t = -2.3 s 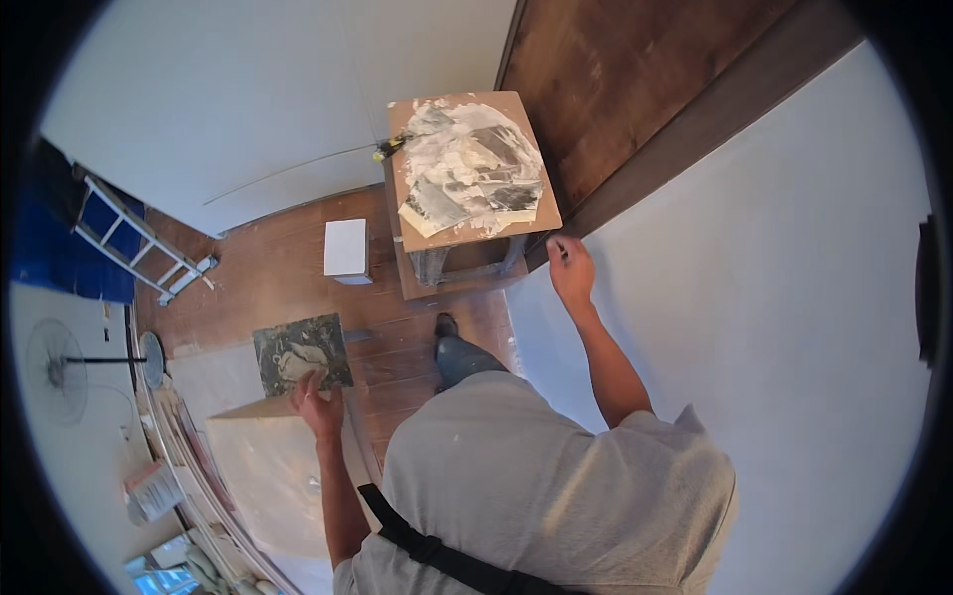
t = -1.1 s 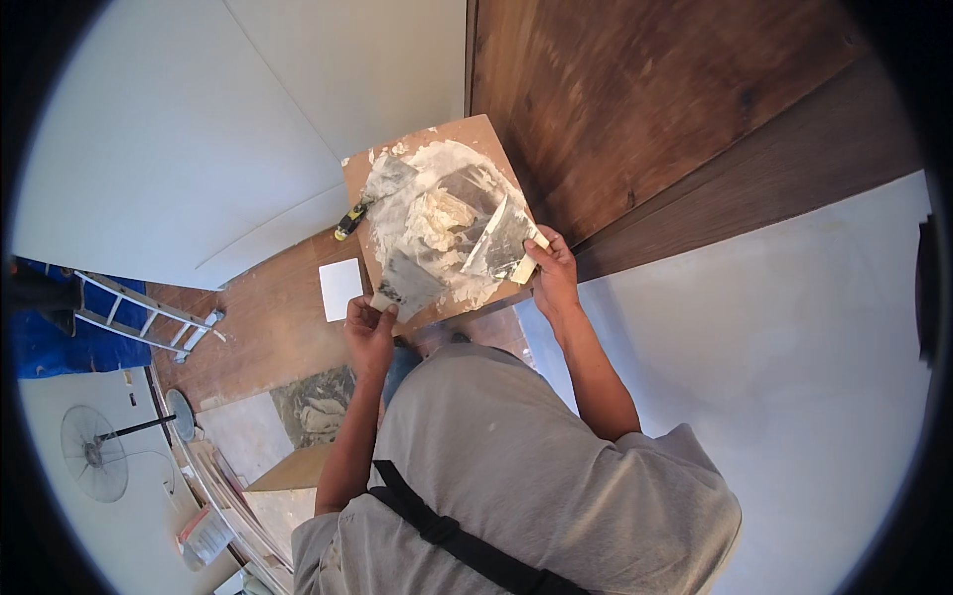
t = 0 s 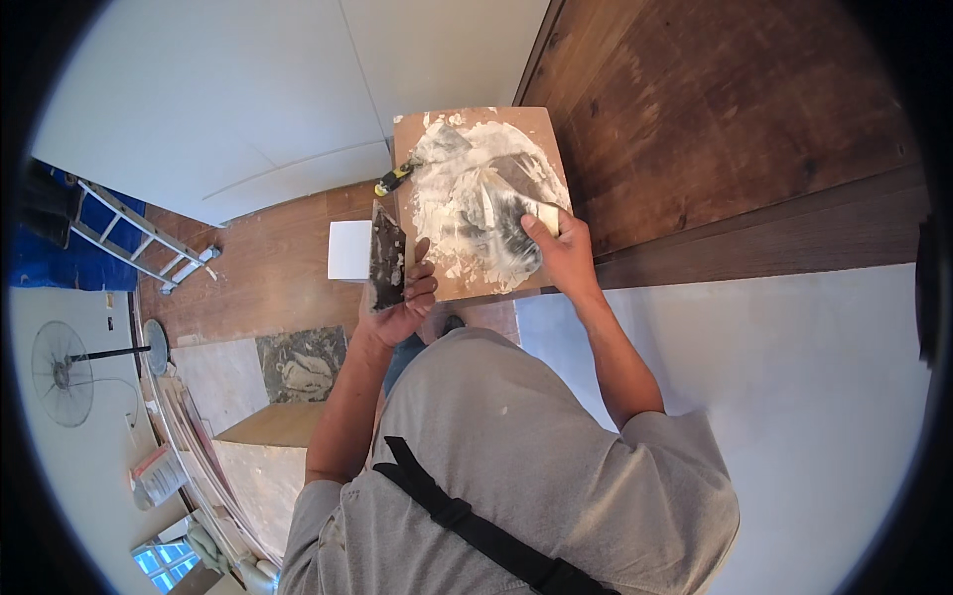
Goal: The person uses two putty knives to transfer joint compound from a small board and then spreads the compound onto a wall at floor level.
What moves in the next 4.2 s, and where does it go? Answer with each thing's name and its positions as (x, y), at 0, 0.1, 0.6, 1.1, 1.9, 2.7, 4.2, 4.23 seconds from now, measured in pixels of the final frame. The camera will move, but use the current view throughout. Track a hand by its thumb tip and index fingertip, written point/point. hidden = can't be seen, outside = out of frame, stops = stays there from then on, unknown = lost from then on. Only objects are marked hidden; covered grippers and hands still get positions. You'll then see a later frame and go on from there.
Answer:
wide metal putty knife with pale handle: (387, 260) (397, 256) (420, 247) (442, 245) (345, 261) (343, 274) (334, 288) (328, 292)
wide metal putty knife with pale handle: (514, 217) (504, 236) (484, 238) (481, 238) (414, 245) (415, 249) (365, 326) (360, 328)
left hand: (397, 253)/(426, 242) (406, 244)/(436, 231) (435, 237)/(458, 221) (447, 223)/(466, 209) (359, 242)/(386, 230) (357, 250)/(377, 247) (301, 306)/(312, 292) (295, 311)/(306, 296)
right hand: (529, 221)/(523, 211) (521, 214)/(509, 210) (497, 219)/(488, 212) (493, 219)/(486, 211) (426, 223)/(415, 221) (423, 228)/(414, 223) (386, 343)/(346, 341) (382, 344)/(341, 341)

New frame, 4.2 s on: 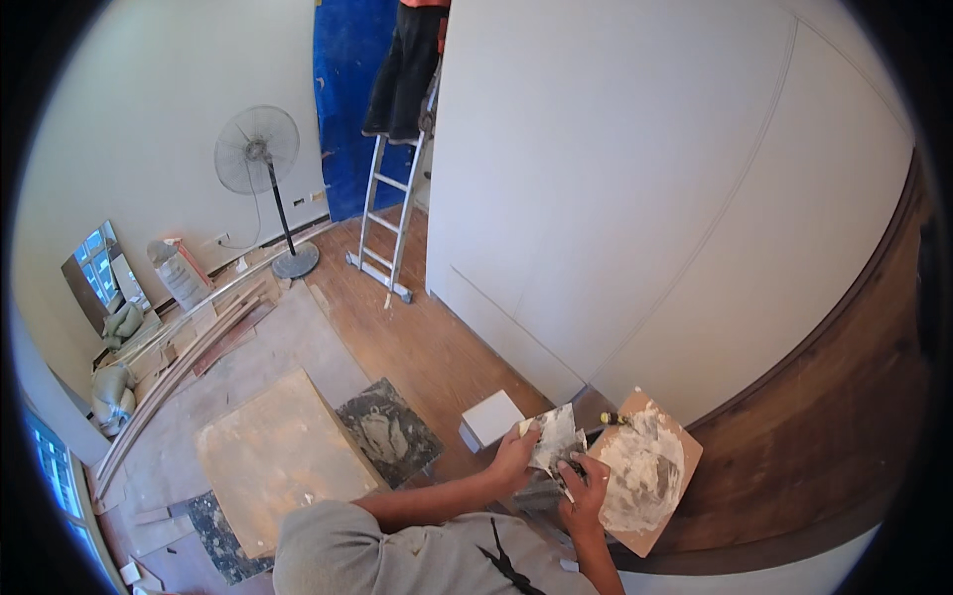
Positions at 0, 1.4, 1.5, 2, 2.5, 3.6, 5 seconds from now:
wide metal putty knife with pale handle: (551, 436) (444, 488) (453, 488) (465, 493) (468, 506) (479, 499) (473, 478)
wide metal putty knife with pale handle: (566, 470) (660, 485) (655, 483) (621, 460) (603, 468) (616, 460) (632, 495)
left hand: (536, 424)/(544, 424) (439, 465)/(456, 473) (449, 465)/(465, 473) (462, 470)/(479, 479) (464, 481)/(479, 489) (475, 473)/(487, 482) (468, 451)/(480, 461)
right hand: (570, 488)/(564, 465) (642, 509)/(647, 494) (635, 505)/(637, 489) (622, 470)/(621, 462) (600, 474)/(599, 471) (619, 463)/(619, 461) (621, 500)/(619, 490)

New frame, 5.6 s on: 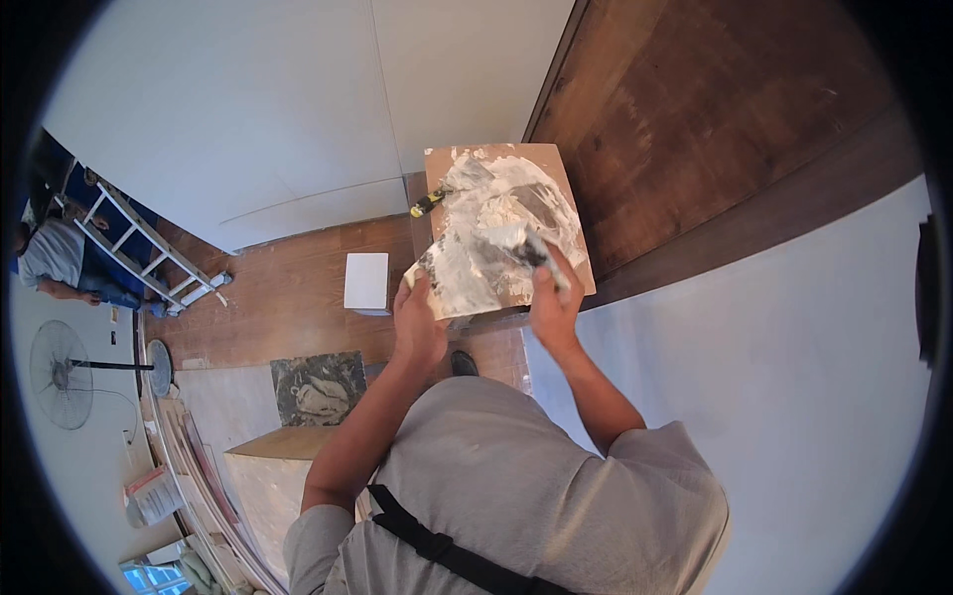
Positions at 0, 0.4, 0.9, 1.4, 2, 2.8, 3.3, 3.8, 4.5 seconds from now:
wide metal putty knife with pale handle: (451, 278) (459, 251) (417, 291) (430, 277) (459, 240) (424, 312) (485, 262) (512, 279) (556, 385)
wide metal putty knife with pale handle: (532, 251) (505, 245) (513, 238) (518, 248) (510, 247) (524, 239) (546, 239) (588, 289) (627, 411)
left hand: (421, 274)/(433, 265) (423, 243)/(439, 235) (388, 287)/(400, 280) (406, 273)/(415, 265) (425, 239)/(440, 228) (395, 313)/(409, 303) (454, 267)/(462, 260) (491, 267)/(502, 257) (537, 370)/(553, 362)
right hand: (534, 264)/(529, 244) (535, 270)/(511, 250) (519, 255)/(507, 241) (537, 261)/(526, 246) (538, 261)/(514, 244) (548, 253)/(528, 245) (552, 250)/(545, 232) (593, 309)/(588, 285) (647, 418)/(642, 402)

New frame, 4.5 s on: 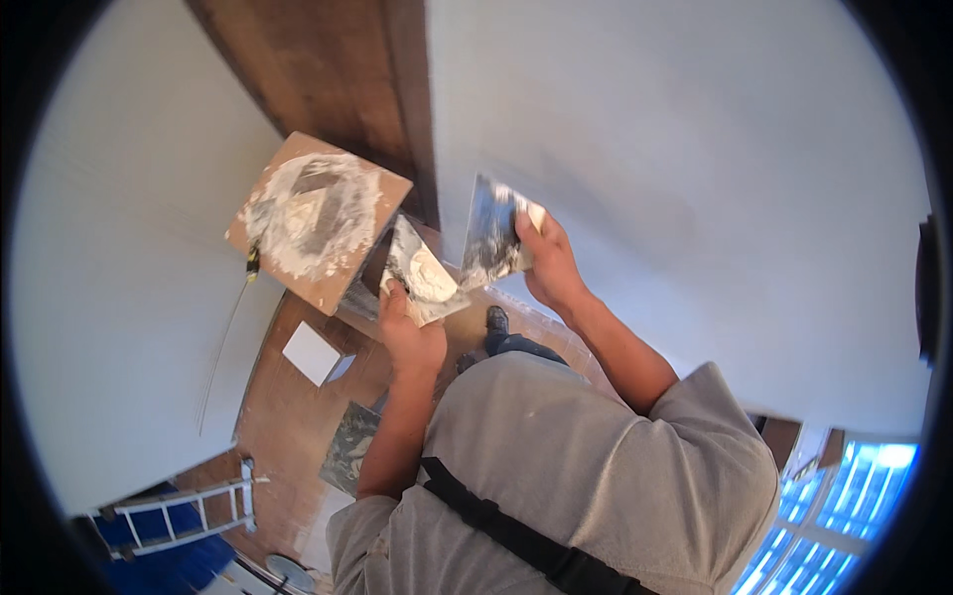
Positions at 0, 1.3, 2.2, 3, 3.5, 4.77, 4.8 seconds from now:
wide metal putty knife with pale handle: (420, 277) (743, 361) (773, 413) (771, 429) (756, 435) (734, 392) (734, 392)
wide metal putty knife with pale handle: (497, 232) (741, 408) (731, 461) (692, 478) (686, 508) (758, 404) (758, 403)
left hand: (389, 283)/(401, 264) (751, 353)/(744, 341) (780, 402)/(776, 408) (778, 421)/(774, 417) (762, 428)/(758, 422) (745, 387)/(739, 380) (745, 387)/(739, 380)
right hand: (517, 219)/(502, 213) (737, 416)/(742, 409) (735, 466)/(732, 459) (696, 474)/(691, 478) (690, 506)/(686, 507) (752, 402)/(760, 406) (751, 401)/(760, 405)

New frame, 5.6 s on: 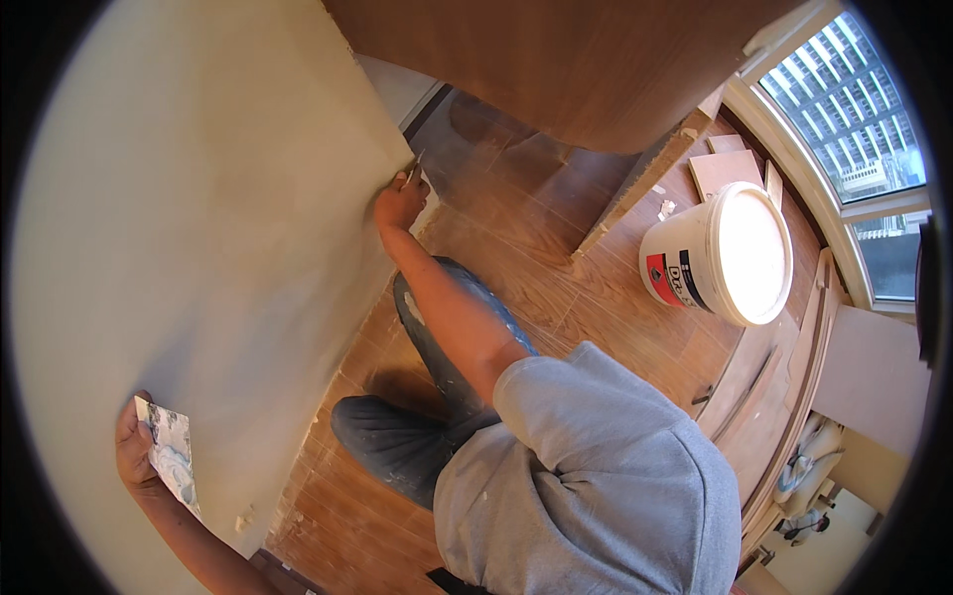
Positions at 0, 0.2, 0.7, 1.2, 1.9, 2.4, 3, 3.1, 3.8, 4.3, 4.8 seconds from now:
wide metal putty knife with pale handle: (168, 448) (172, 457) (175, 474) (156, 470) (165, 481) (177, 498) (164, 456) (188, 494) (187, 451) (187, 437) (189, 432)
wide metal putty knife with pale handle: (412, 168) (391, 187) (430, 195) (419, 223) (403, 253) (413, 232) (395, 258) (388, 295) (363, 306) (340, 216) (350, 216)
left hand: (139, 423)/(150, 408) (143, 430)/(153, 421) (141, 445)/(147, 415) (131, 447)/(133, 410) (129, 446)/(136, 406) (146, 470)/(148, 427) (140, 438)/(151, 424) (152, 456)/(162, 455) (150, 434)/(162, 420) (155, 429)/(170, 397) (159, 421)/(172, 387)
right hand: (399, 176)/(416, 165) (383, 194)/(400, 179) (430, 193)/(434, 190) (397, 239)/(408, 236) (387, 263)/(393, 258) (406, 248)/(412, 245) (370, 287)/(374, 285) (369, 315)/(372, 313) (339, 305)/(345, 300) (337, 224)/(349, 201) (354, 215)/(354, 203)

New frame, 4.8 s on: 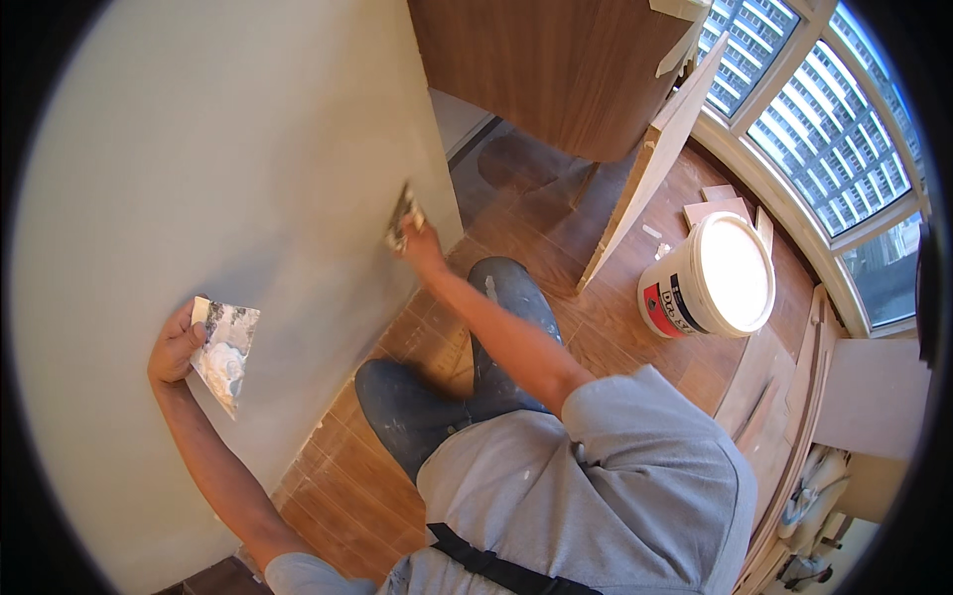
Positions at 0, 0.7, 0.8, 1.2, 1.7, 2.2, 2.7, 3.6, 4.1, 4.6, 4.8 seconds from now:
wide metal putty knife with pale handle: (223, 347) (356, 332) (385, 331) (403, 360) (355, 358) (398, 383) stops
wide metal putty knife with pale handle: (402, 216) (453, 285) (451, 296) (433, 344) (440, 294) (454, 115) (420, 110) (419, 104) (426, 100) (423, 99) (419, 114)
left hand: (200, 322)/(219, 304) (329, 322)/(344, 307) (353, 326)/(369, 312) (376, 335)/(387, 322) (336, 358)/(347, 342) (384, 385)/(392, 376) stops
right hand: (408, 214)/(406, 208) (486, 284)/(460, 277) (486, 315)/(463, 294) (463, 387)/(438, 374) (464, 287)/(446, 285) (460, 138)/(462, 118) (417, 142)/(431, 109) (414, 137)/(429, 102) (427, 135)/(440, 99) (415, 134)/(432, 97) (421, 148)/(432, 107)

